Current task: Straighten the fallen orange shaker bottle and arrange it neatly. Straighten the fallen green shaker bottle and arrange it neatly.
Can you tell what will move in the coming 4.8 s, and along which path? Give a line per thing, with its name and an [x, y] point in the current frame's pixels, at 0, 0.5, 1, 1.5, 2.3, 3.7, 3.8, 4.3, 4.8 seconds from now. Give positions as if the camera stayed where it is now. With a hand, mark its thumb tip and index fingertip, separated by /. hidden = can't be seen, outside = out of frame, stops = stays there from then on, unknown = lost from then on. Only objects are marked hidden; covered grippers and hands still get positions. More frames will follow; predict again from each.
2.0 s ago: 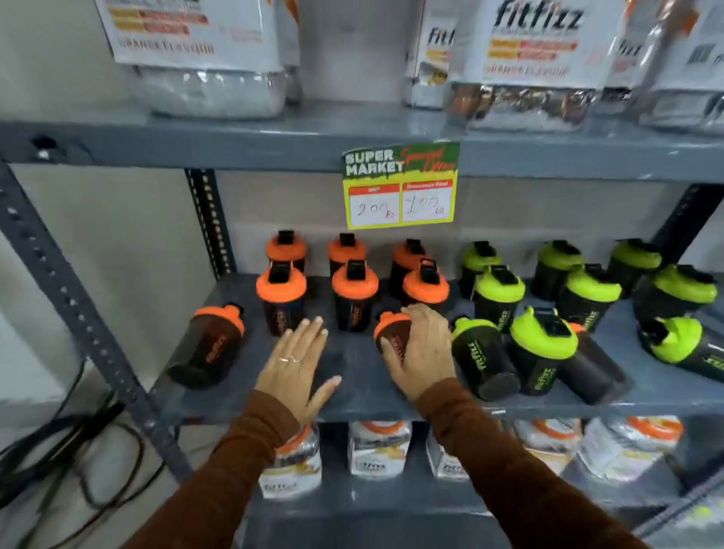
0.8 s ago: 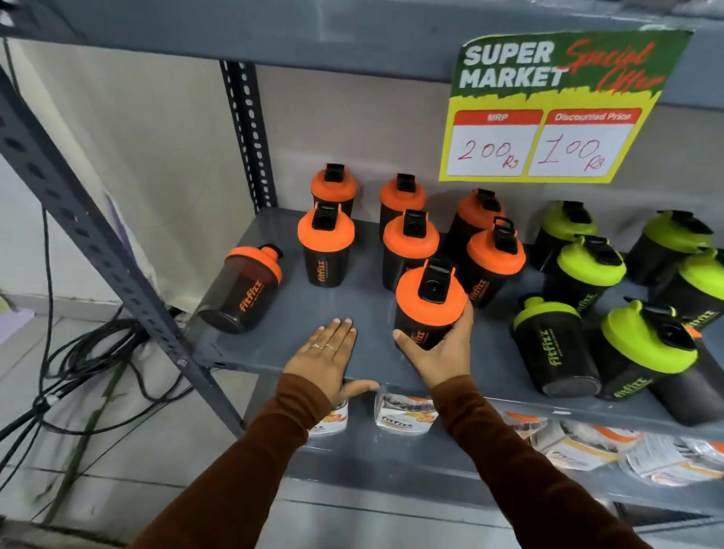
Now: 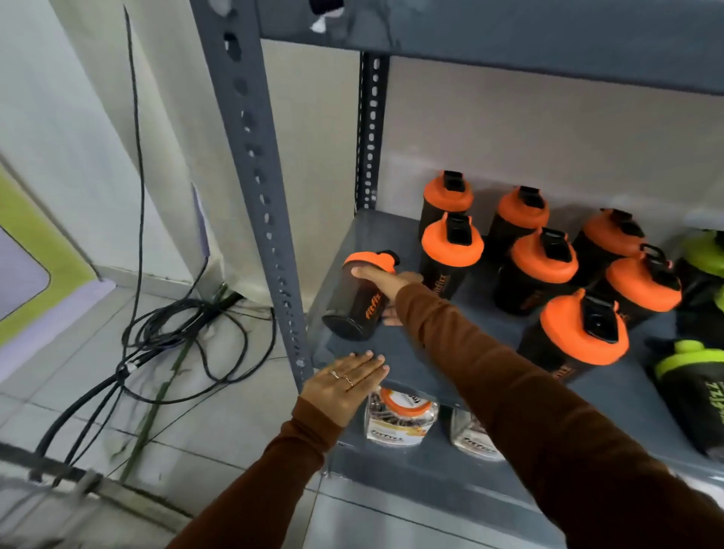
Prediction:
black shaker bottle with orange lid: [362, 294] [431, 297] [444, 314] [429, 315] stops
black shaker bottle with green lid: [696, 394] [696, 394] [696, 394] [695, 381] outside outside stops
left hand: [371, 388]/[385, 366] [372, 379]/[384, 361] [392, 397]/[382, 362] [585, 458]/[588, 411] [680, 447]/[584, 417] outside/[604, 390] outside/[605, 389] outside/[602, 390] outside/[607, 390]
right hand: [348, 264]/[386, 285] [397, 303]/[449, 276] [409, 347]/[488, 318] [687, 385]/outside outside outside outside outside outside

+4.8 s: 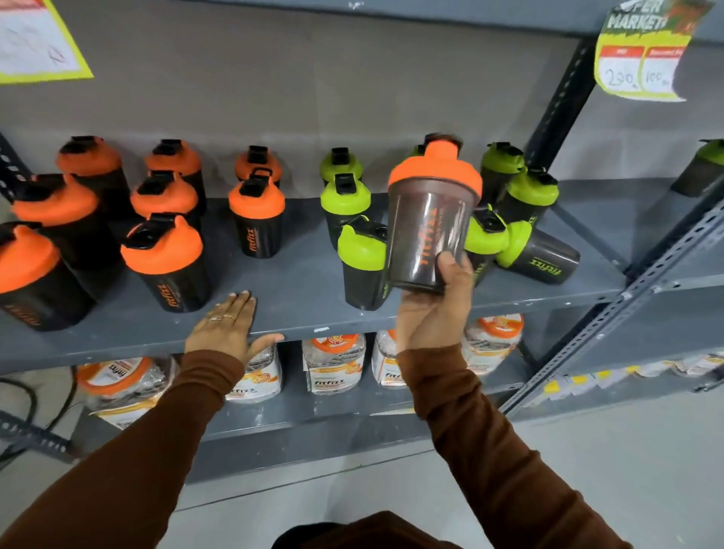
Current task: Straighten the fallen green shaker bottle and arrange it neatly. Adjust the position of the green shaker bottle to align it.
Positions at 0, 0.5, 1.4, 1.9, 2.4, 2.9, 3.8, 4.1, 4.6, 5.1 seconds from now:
black shaker bottle with orange lid: [431, 217] [278, 239] [278, 258] stops
black shaker bottle with green lid: [537, 252] [537, 252] [537, 252] [528, 249] [536, 239] [553, 243] [563, 248] stops
left hand: [284, 333]/[250, 296] [266, 319]/[245, 336] [340, 351]/[338, 328] [459, 324]/[422, 298] [467, 305]/[417, 295] [485, 287]/[433, 256] [499, 283]/[458, 262] [494, 286]/[457, 265] [500, 291]/[456, 266] [493, 294]/[453, 269]
right hand: [430, 253]/[440, 231] [262, 284]/[293, 237] [394, 322]/[391, 319] [522, 285]/[545, 237] [525, 262]/[556, 228] [529, 268]/[569, 240] [545, 280]/[566, 260] [546, 282]/[567, 262] [545, 289]/[562, 263] [543, 290]/[559, 266]

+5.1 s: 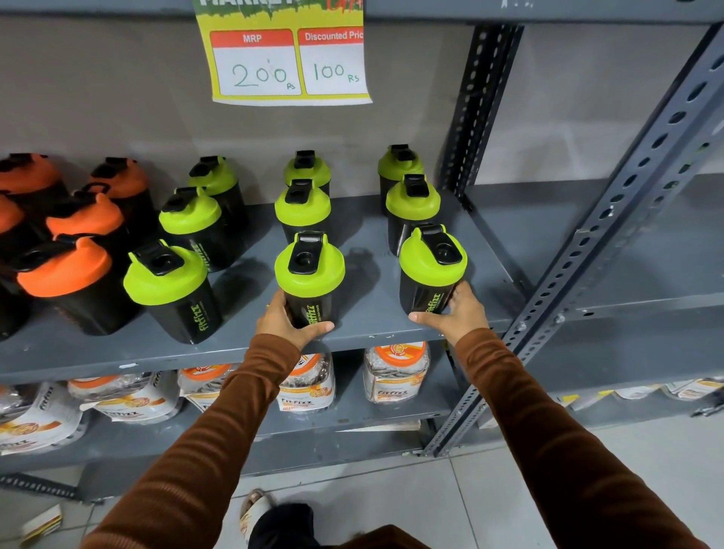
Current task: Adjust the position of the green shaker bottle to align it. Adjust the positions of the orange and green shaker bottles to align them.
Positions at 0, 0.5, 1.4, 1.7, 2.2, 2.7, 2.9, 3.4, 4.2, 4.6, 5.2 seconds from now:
black shaker bottle with green lid: [310, 281] [311, 280] [329, 282] stops
black shaker bottle with orange lid: [75, 286] [75, 286] [75, 286] [75, 286] [75, 283] [79, 287] [79, 288] [58, 297] [59, 301] [57, 301] [51, 304]
left hand: [337, 326]/[303, 295] [336, 324]/[302, 295] [279, 331]/[259, 312] [167, 336]/[159, 335] [118, 311]/[41, 284] [119, 326]/[57, 277] [112, 333]/[87, 293] [97, 340]/[75, 306] [86, 357]/[79, 319] [88, 357]/[79, 321] [82, 359]/[72, 322]
right hand: [405, 320]/[437, 290] [406, 320]/[438, 292] [352, 349]/[375, 331] [224, 352]/[247, 315] [164, 332]/[218, 282] [170, 334]/[227, 281] [158, 331]/[207, 298] [157, 331]/[207, 302] [161, 340]/[207, 303] [162, 343]/[208, 307] [158, 343]/[202, 312]

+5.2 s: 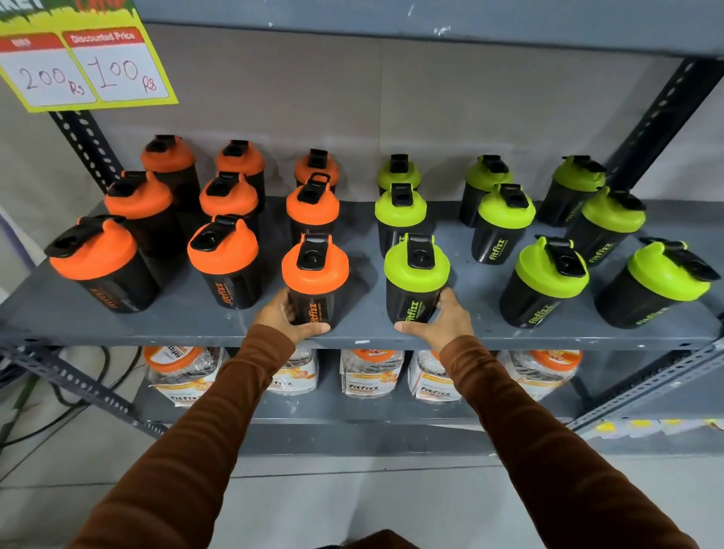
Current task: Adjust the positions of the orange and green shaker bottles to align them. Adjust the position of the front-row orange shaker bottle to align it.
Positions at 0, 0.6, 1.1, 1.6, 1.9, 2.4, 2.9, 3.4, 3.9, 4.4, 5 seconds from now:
black shaker bottle with orange lid: [227, 263] [227, 263] [227, 263] [227, 263] [227, 263] [245, 261] [240, 268] [233, 276] stops
black shaker bottle with orange lid: [106, 266] [106, 266] [106, 266] [106, 266] [106, 266] [140, 266] [152, 270] [152, 273] [151, 276] stops
left hand: [328, 332]/[306, 298] [327, 329]/[305, 297] [327, 327]/[307, 294] [312, 333]/[280, 284] [235, 323]/[229, 314] [141, 304]/[88, 268] [142, 309]/[123, 278] [144, 313]/[121, 281] [134, 324]/[122, 289] [131, 326]/[119, 288] [128, 326]/[117, 289]
right hand: [395, 325]/[425, 301] [395, 326]/[424, 300] [394, 325]/[424, 301] [392, 323]/[449, 282] [282, 332]/[301, 309] [204, 300]/[267, 260] [201, 309]/[245, 278] [198, 320]/[241, 285] stops

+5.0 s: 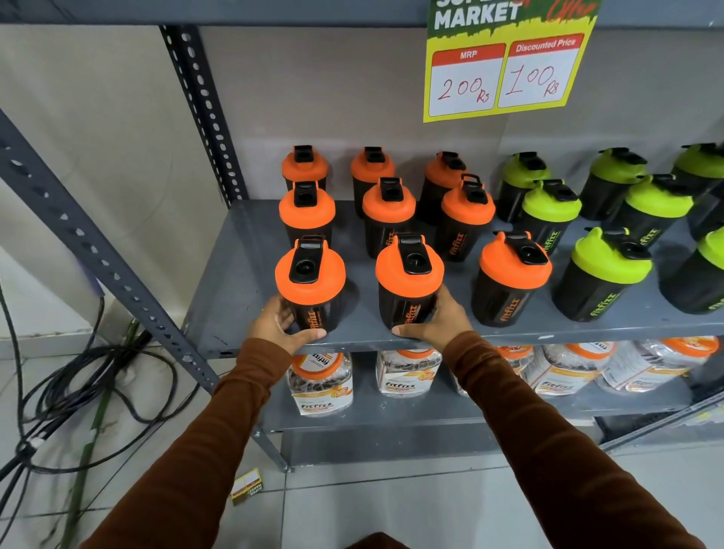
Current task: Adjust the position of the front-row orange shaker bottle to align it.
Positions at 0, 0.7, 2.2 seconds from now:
left hand: [326, 334]/[299, 299] [326, 336]/[300, 291] [319, 339]/[281, 290]
right hand: [394, 329]/[418, 287] [395, 321]/[424, 273] [400, 337]/[422, 286]

